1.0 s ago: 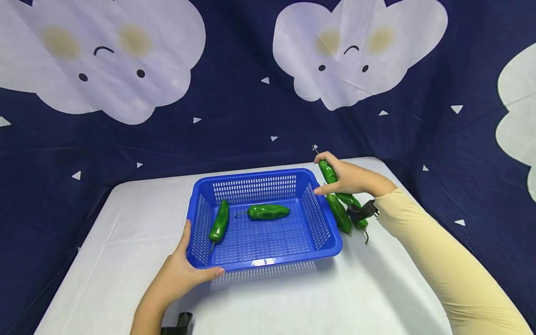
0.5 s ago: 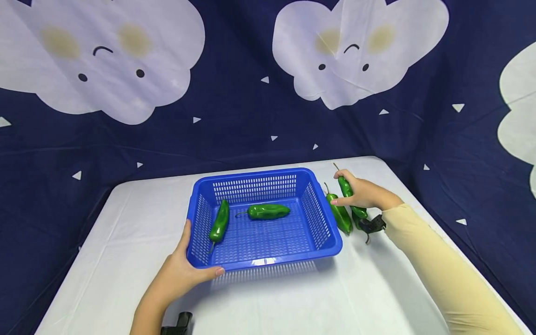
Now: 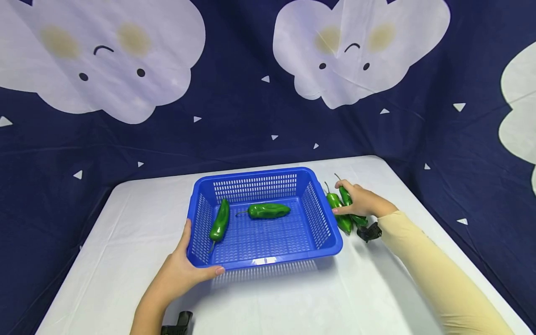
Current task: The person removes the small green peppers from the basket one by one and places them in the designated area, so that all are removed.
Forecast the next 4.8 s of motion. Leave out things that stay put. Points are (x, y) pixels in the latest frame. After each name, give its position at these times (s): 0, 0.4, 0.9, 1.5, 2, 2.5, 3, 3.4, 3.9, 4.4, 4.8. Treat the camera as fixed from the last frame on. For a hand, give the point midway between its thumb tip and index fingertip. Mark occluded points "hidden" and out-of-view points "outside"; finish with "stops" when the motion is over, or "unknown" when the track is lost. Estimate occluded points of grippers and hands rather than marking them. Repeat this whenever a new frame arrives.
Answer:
green pepper: (268, 211) (268, 211) (268, 211) (268, 211) (268, 211) (263, 212) (263, 211) (265, 212) (266, 213) (272, 221) (271, 223)
right hand: (335, 200) (332, 199) (329, 180) (264, 180) (247, 203) (250, 217) (251, 221) (252, 219) (254, 222) (258, 220) (259, 222)

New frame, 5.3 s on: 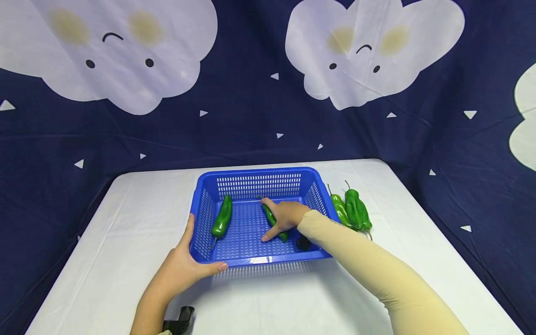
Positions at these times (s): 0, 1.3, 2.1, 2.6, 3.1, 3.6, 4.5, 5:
green pepper: (274, 222) (275, 216) (298, 185) (323, 180) (349, 183) (353, 194) (347, 205) (348, 206)
right hand: (261, 221) (262, 215) (284, 182) (308, 176) (337, 177) (342, 188) (342, 194) (343, 167)

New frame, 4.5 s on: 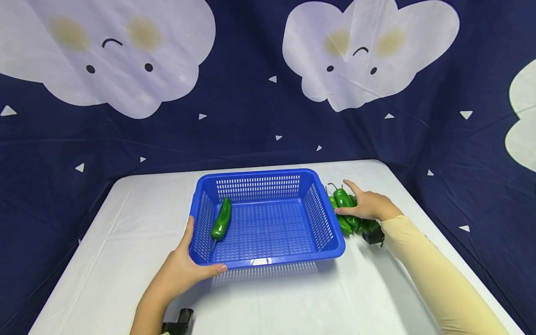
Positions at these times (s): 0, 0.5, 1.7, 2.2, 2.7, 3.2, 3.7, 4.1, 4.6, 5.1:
green pepper: (222, 219) (222, 219) (222, 219) (222, 219) (222, 219) (221, 220) (225, 220) (229, 218) (228, 219) (243, 223)
right hand: (341, 195) (341, 168) (237, 186) (220, 203) (213, 209) (216, 212) (215, 216) (216, 217) (217, 220) (232, 224)

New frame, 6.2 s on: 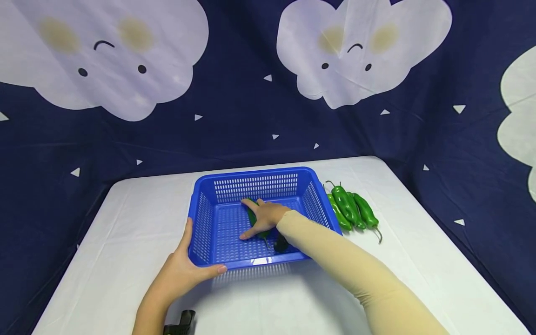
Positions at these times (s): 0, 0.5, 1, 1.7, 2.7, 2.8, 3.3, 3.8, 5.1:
green pepper: (255, 220) (256, 219) (256, 219) hidden (261, 215) (263, 211) (290, 189) (327, 184) (346, 198)

